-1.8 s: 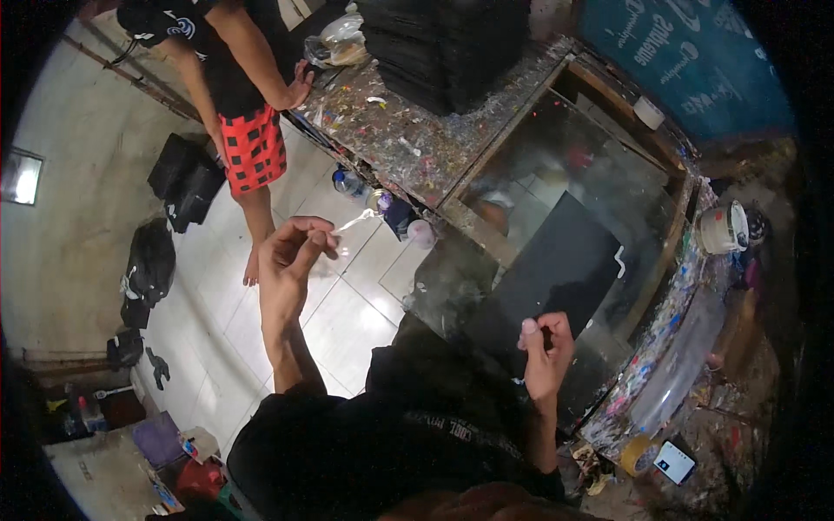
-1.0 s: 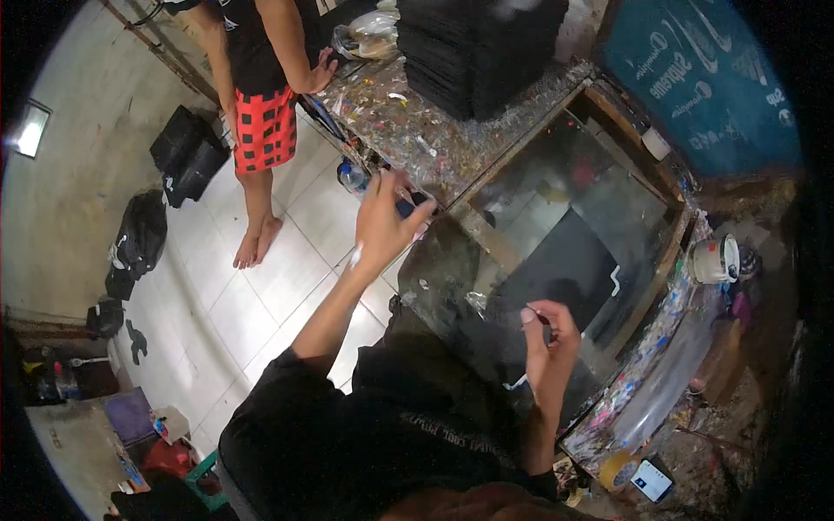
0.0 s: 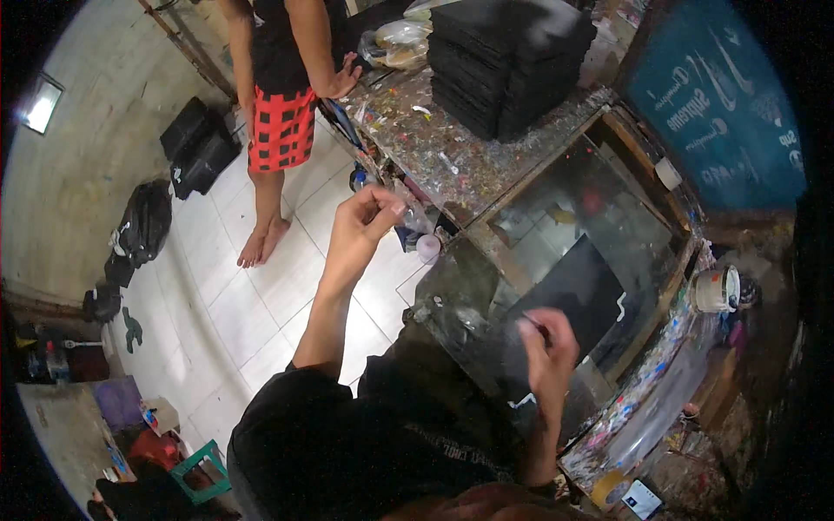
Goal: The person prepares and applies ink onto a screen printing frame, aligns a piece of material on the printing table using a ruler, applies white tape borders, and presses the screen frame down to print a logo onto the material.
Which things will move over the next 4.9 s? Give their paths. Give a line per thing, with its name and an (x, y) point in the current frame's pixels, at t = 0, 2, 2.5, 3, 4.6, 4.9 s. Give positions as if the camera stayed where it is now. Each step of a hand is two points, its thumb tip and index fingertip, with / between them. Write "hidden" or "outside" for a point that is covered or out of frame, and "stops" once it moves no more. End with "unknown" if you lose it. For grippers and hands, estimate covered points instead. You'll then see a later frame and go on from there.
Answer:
strip of clear tape: (489, 323) outside (605, 409) (601, 391) (757, 160) (774, 126)
left hand: (399, 206)/(397, 206) (460, 417)/(458, 434) (459, 276)/(457, 274) (432, 186)/(419, 177) (762, 159)/(759, 148) unknown
right hand: (522, 320)/(528, 315) outside (590, 405)/(614, 412) (591, 383)/(613, 381) (634, 341)/(635, 335) (601, 350)/(599, 346)

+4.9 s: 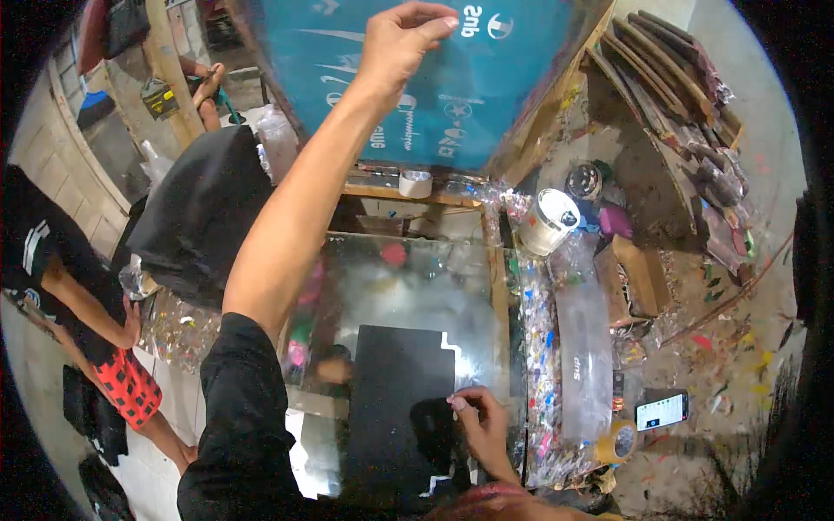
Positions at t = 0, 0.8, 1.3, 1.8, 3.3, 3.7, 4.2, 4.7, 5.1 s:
left hand: (449, 22)/(447, 20) (444, 18)/(442, 11) (447, 18)/(443, 13) (447, 18)/(429, 22) (441, 14)/(422, 19) (449, 18)/(424, 29) stops
right hand: (456, 401)/(455, 397) (473, 401)/(472, 401) (475, 401)/(476, 402) (478, 403)/(478, 404) outside stops

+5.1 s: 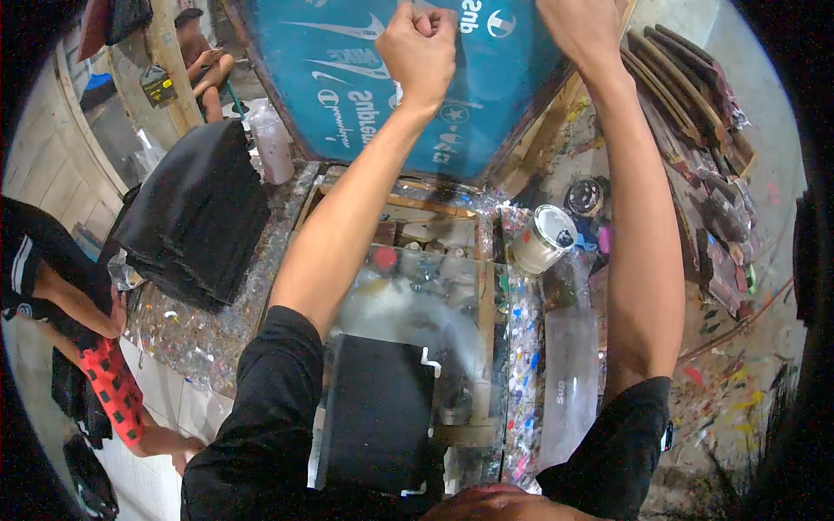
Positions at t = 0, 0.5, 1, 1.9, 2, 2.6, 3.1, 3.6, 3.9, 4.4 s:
wooden screen printing frame with blue mesh: (407, 78) (407, 74) (406, 74) (384, 175) (381, 187) (371, 273) (366, 298) (368, 306) (373, 309) (376, 301)
small squeegee: hidden hidden hidden hidden hidden hidden (650, 341) (487, 355) (408, 330) (400, 414)
left hand: (445, 13)/(429, 29) (450, 14)/(432, 24) (449, 22)/(420, 29) (270, 114)/(215, 65) (251, 176)/(184, 101) (291, 378)/(290, 354) (318, 427)/(310, 406) (330, 436)/(317, 416) (333, 437)/(320, 417) (335, 438)/(318, 425)

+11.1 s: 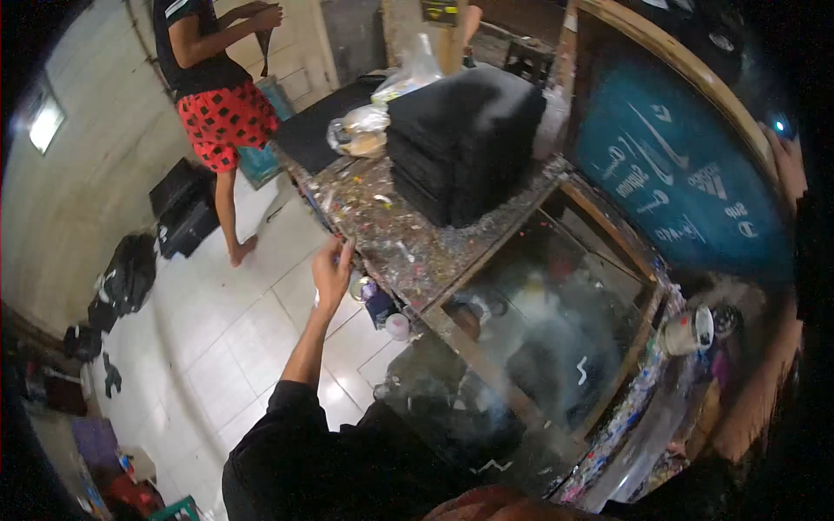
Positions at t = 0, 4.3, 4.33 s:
wooden screen printing frame with blue mesh: (678, 163) (567, 307) (560, 305)
left hand: (352, 245)/(345, 253) (451, 318)/(445, 295) (446, 319)/(439, 302)
right hand: (767, 130)/(763, 125) (532, 373)/(554, 374) (520, 378)/(542, 378)

